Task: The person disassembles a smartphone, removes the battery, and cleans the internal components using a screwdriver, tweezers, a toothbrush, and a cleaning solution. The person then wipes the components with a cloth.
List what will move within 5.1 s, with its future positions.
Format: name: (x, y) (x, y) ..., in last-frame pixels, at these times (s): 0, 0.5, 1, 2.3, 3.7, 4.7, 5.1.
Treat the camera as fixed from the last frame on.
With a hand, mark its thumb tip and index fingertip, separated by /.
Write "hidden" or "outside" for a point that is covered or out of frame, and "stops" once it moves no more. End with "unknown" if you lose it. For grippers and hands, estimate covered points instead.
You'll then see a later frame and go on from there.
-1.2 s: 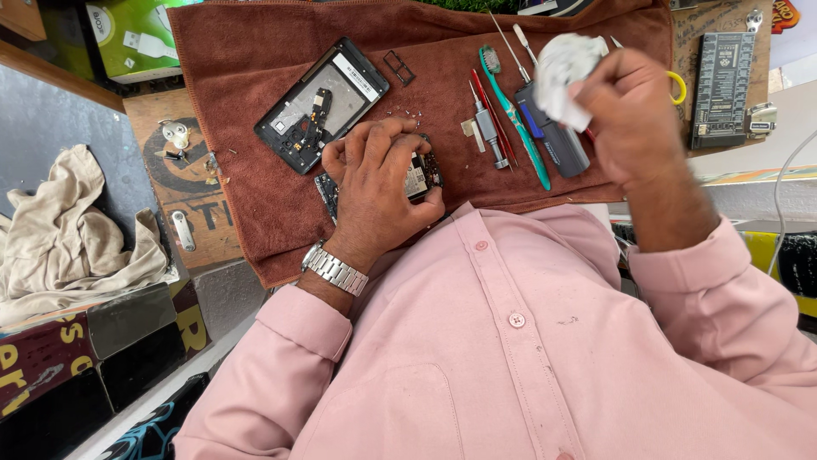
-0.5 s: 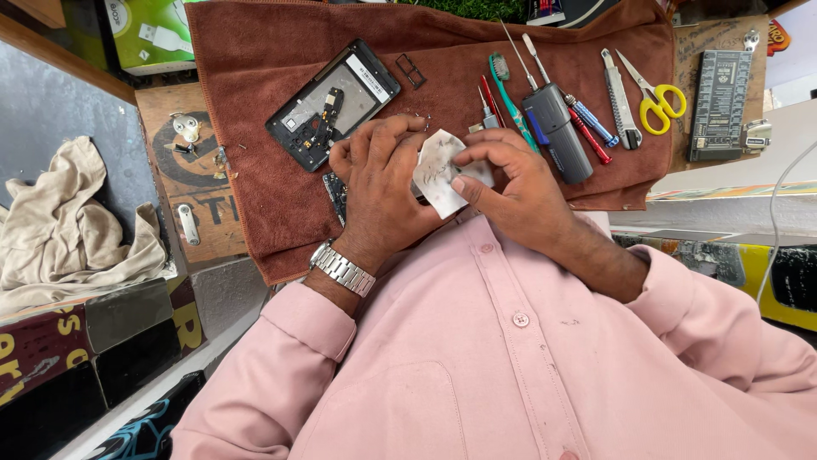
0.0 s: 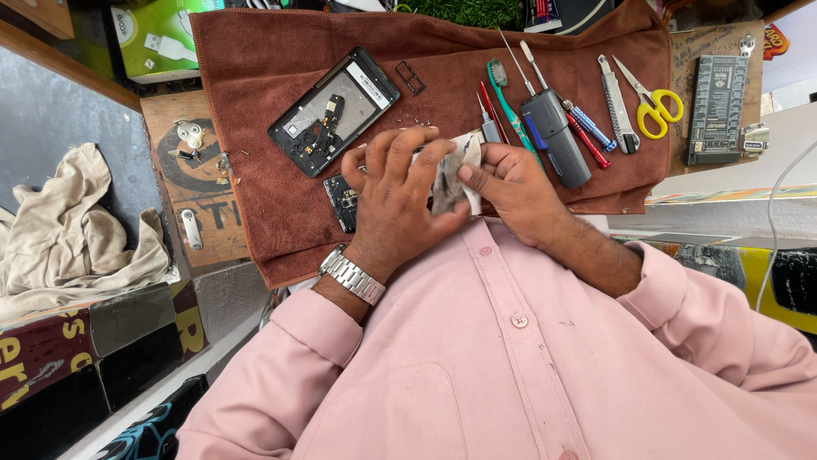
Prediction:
stained white wipe: (457, 175) (485, 182) (449, 210) (443, 180) (457, 174) (465, 180) (451, 174)
left hand: (462, 199)/(448, 149) (447, 188)/(441, 152) (423, 169)/(421, 139) (433, 165)/(477, 151) (451, 171)/(447, 154) (460, 181)/(457, 173) (457, 186)/(452, 142)
right hand: (468, 165)/(453, 170) (490, 159)/(494, 193) (470, 204)/(472, 222) (439, 116)/(446, 111) (460, 177)/(457, 168) (470, 180)/(464, 176) (475, 168)/(457, 155)

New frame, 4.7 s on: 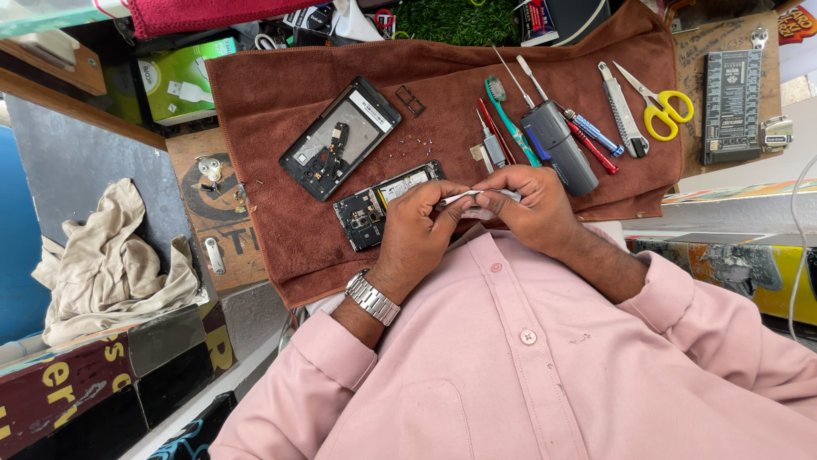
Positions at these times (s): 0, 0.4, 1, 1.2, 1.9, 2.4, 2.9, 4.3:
stained white wipe: (475, 198) (461, 193) (455, 203) (455, 208) (443, 206) (446, 213) (409, 182) (497, 112)
small black and gold phone component: hidden hidden hidden (466, 188) (460, 208) (464, 208) hidden (472, 184)
left hand: (469, 201)/(465, 193) (466, 206)/(459, 164) (443, 213)/(448, 165) (438, 213)/(446, 171) (446, 212)/(440, 177) (448, 215)/(444, 177) (406, 174)/(398, 152) (426, 217)/(406, 161)
right hand: (479, 198)/(473, 194) (484, 187)/(466, 173) (472, 200)/(457, 181) (475, 194)/(458, 179) (468, 215)/(456, 198) (471, 207)/(466, 196) (474, 198)/(465, 192) (474, 200)/(483, 194)

